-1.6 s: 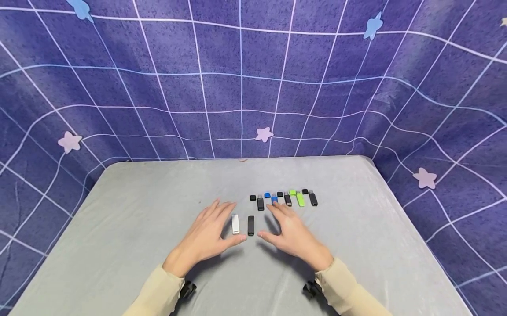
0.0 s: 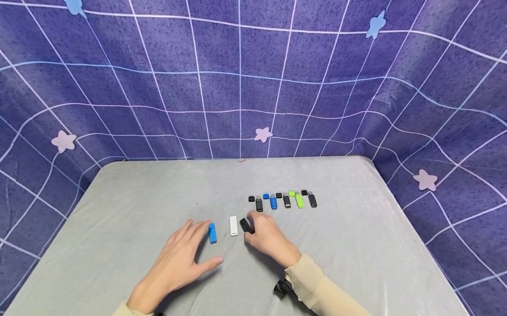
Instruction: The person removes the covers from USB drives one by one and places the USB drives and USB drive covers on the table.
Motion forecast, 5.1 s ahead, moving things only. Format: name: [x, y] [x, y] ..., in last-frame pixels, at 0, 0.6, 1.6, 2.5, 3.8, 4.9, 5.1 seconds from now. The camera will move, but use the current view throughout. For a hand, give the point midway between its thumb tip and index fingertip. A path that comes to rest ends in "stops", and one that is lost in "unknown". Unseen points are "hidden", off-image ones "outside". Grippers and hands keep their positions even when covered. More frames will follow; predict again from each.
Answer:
black USB drive: [248, 228] [252, 228] [270, 228] [263, 247] [258, 251] stops
black USB cap: [243, 221] [247, 223] [261, 227] [252, 247] [244, 251] stops
left hand: [211, 239] [208, 240] [227, 234] [251, 249] [243, 257] stops
right hand: [242, 226] [249, 231] [266, 230] [258, 248] [251, 252] [246, 257] [245, 256]

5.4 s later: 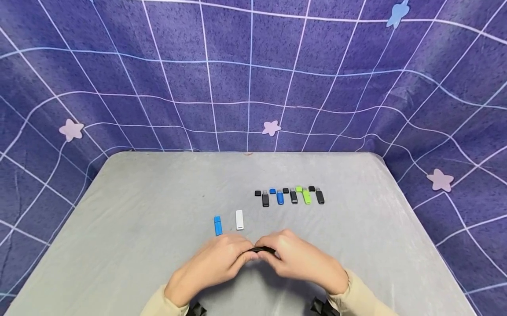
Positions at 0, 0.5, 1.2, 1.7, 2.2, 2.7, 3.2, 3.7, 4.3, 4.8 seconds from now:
right hand: [248, 255] [254, 259] [259, 261] stops

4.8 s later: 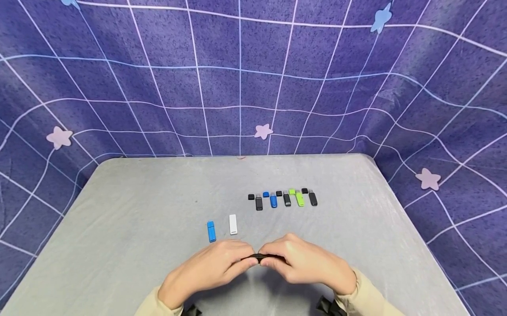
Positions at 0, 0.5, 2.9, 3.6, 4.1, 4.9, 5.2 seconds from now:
black USB drive: [268, 256] [267, 256] [309, 229] [299, 232] [299, 227] [290, 220] [287, 212]
black USB cap: [254, 255] [254, 256] hidden [201, 233] [207, 234] [213, 226] [220, 219]
right hand: [255, 264] [254, 265] [299, 237] [291, 238] [291, 230] [283, 220] [282, 211]

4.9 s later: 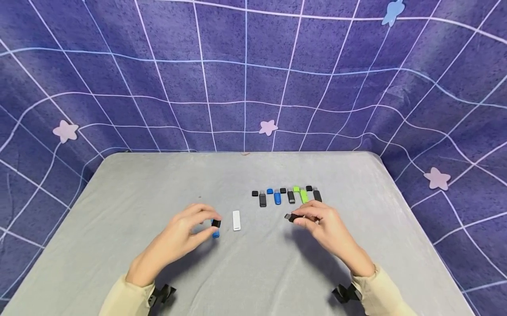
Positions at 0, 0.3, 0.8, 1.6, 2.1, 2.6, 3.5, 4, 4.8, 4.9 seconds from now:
black USB drive: [294, 218] [291, 210] [283, 197] [269, 185] [263, 185] [259, 187] [251, 194] [249, 197] stops
black USB cap: [216, 223] [223, 216] [228, 197] [234, 184] [237, 182] [237, 183] [240, 186] [239, 189] [239, 194] [239, 194]
left hand: [214, 225] [220, 216] [225, 198] [231, 185] [234, 182] [235, 185] [238, 187] [235, 190] [237, 196] [237, 196]
right hand: [287, 218] [286, 209] [279, 195] [265, 183] [258, 183] [254, 186] [247, 193] [244, 196] [248, 199] [248, 198]

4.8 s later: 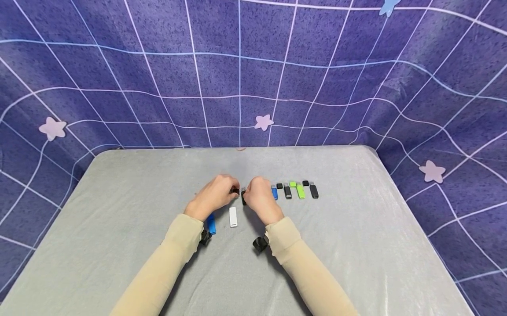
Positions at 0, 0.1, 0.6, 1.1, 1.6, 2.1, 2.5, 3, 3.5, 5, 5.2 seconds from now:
left hand: [233, 192] [233, 193] [233, 190] [232, 191] [233, 192] [232, 190] [231, 199] [227, 212] [219, 224] [209, 235] [212, 237]
right hand: [244, 196] [244, 195] [244, 193] [244, 193] [245, 192] [264, 186] [271, 198] [275, 209] [267, 213] [227, 223] [228, 224]

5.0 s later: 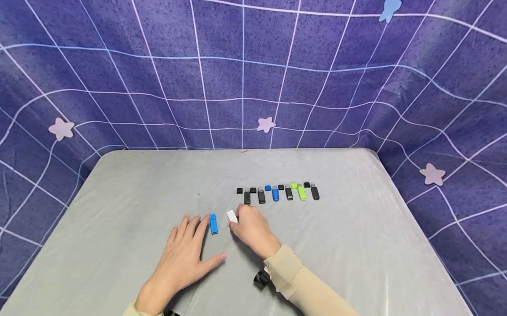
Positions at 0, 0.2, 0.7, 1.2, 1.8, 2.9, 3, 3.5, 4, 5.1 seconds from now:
white USB drive: [234, 219] [234, 220] [240, 223] [252, 222] [265, 221] [266, 230] [266, 230] [266, 233] [264, 236] [265, 241]
white USB cap: [230, 212] [230, 213] [234, 219] [243, 219] [255, 220] [254, 231] [254, 231] [253, 234] [255, 238] [258, 241]
left hand: [212, 234] [214, 237] [218, 237] [222, 227] [240, 220] [253, 235] [253, 234] [254, 238] [254, 245] [255, 250]
right hand: [229, 222] [230, 224] [233, 228] [245, 227] [257, 226] [255, 231] [254, 231] [254, 236] [253, 240] [260, 248]

